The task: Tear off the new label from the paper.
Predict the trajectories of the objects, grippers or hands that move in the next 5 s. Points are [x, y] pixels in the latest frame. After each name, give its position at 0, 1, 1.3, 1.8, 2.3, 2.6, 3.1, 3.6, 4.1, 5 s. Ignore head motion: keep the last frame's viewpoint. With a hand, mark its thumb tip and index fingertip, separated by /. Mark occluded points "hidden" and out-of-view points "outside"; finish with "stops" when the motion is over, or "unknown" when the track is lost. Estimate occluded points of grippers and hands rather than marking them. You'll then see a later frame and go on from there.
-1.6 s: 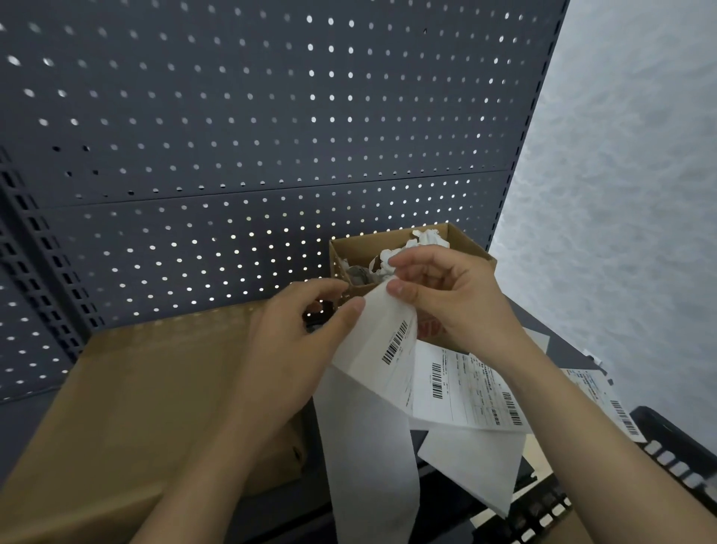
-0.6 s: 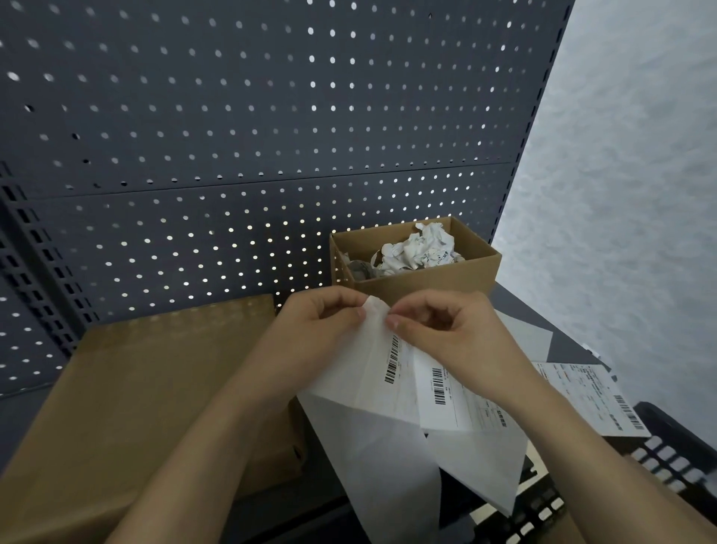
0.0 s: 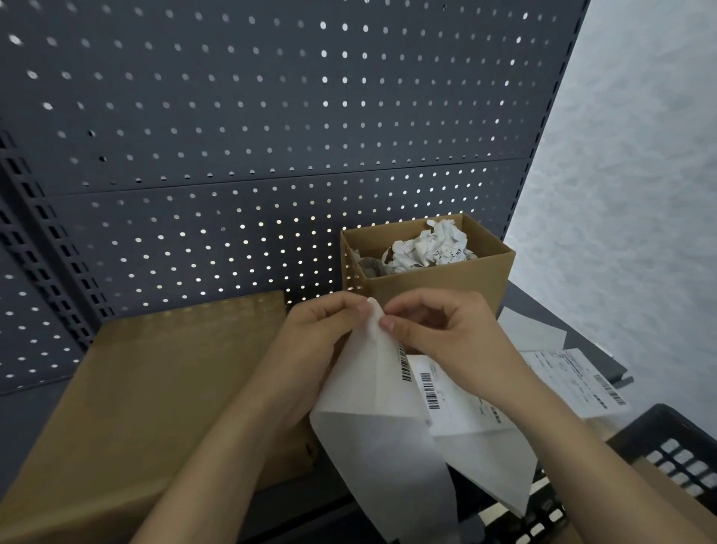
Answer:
white shipping label: [375, 368] [397, 375] [397, 382] [403, 386] [403, 341] [415, 329] [441, 315] [463, 319] [498, 325] [581, 274]
long strip of label backing paper: [439, 415] [435, 408] [440, 411] [445, 411] [436, 402] [431, 398] [427, 401] [429, 400] [434, 403] [448, 396]
left hand: [372, 305]/[388, 319] [385, 326]/[396, 334] [384, 330]/[393, 342] [373, 333]/[393, 345] [359, 330]/[368, 336] [351, 337]/[361, 345] [337, 337]/[349, 316] [334, 341]/[357, 342] [332, 371]/[340, 386] [340, 372]/[338, 390]
right hand: [383, 322]/[380, 317] [385, 326]/[387, 331] [386, 330]/[390, 341] [393, 335]/[388, 344] [418, 300]/[407, 310] [441, 290]/[430, 303] [469, 277]/[458, 293] [505, 275]/[491, 290] [556, 275]/[551, 304] [646, 238]/[663, 262]

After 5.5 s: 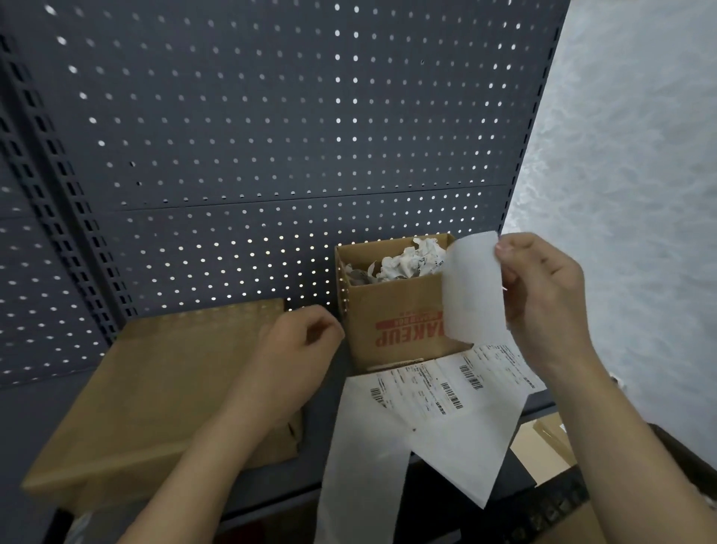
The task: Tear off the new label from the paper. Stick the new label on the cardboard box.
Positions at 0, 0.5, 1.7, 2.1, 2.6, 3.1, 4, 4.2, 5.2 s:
white shipping label: [474, 289] [314, 336] [165, 326] [178, 319] [186, 338] [187, 348] [189, 351] [187, 361] [197, 367]
left hand: [332, 328]/[346, 344] [289, 303]/[331, 342] [116, 324]/[143, 324] [133, 330]/[152, 333] [143, 348]/[150, 351] [156, 370]/[149, 361] [156, 376]/[148, 361] [153, 376]/[148, 350] [175, 350]/[183, 320]
right hand: [497, 247]/[491, 262] [318, 335]/[315, 339] [189, 310]/[187, 311] [208, 308]/[203, 309] [205, 354]/[214, 335] [205, 373]/[216, 345] [205, 373]/[216, 346] [213, 365]/[228, 328] [194, 356]/[203, 323]

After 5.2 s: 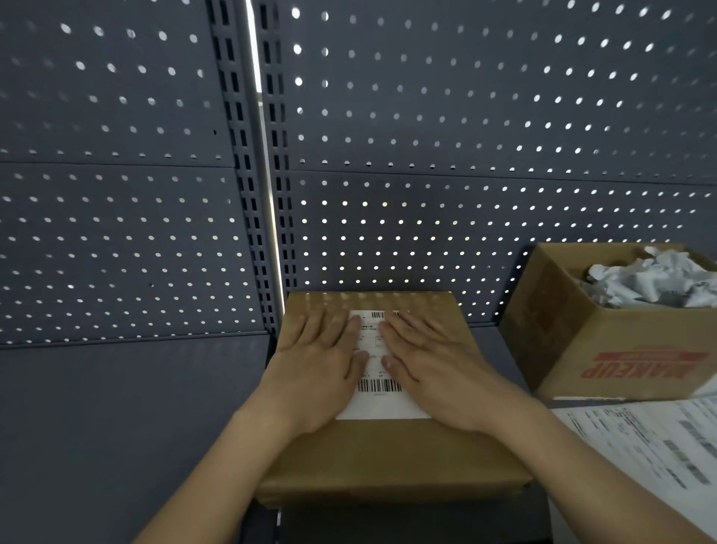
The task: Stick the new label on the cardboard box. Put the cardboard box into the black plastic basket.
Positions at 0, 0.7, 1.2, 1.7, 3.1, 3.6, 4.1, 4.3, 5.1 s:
white shipping label: [376, 363] [377, 371] [371, 367] [374, 358] outside stops
flat sealed cardboard box: [387, 393] [387, 393] [387, 393] [387, 393] [385, 402] [435, 475] outside outside outside
left hand: [369, 345]/[358, 305] [368, 331]/[361, 290] [359, 358]/[352, 306] [367, 360]/[349, 308] [303, 365]/[311, 343] [333, 428]/[343, 397] outside outside outside
right hand: [384, 354]/[380, 312] [377, 334]/[369, 300] [374, 350]/[373, 317] [383, 369]/[375, 332] [463, 363]/[453, 353] [567, 449]/[551, 419] outside outside unknown

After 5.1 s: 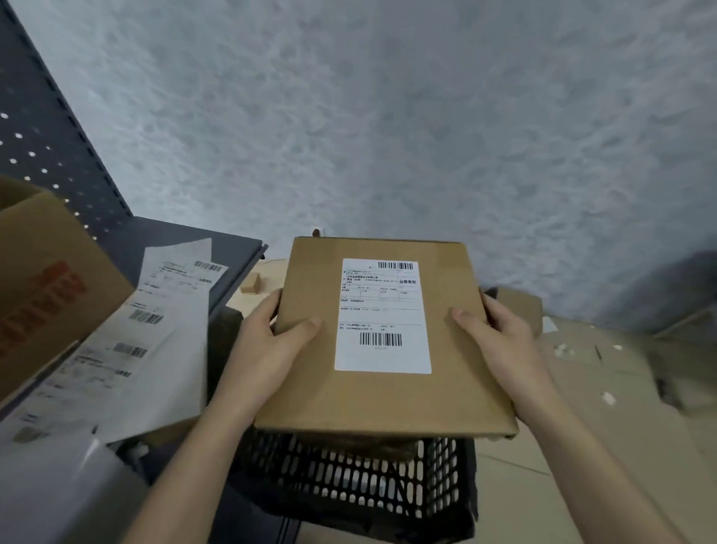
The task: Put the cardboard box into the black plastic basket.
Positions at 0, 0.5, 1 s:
left hand: [317, 318]/[317, 294] [330, 320]/[327, 307] [333, 310]/[315, 296]
right hand: [457, 306]/[452, 295] [428, 320]/[425, 313] [424, 320]/[425, 311]

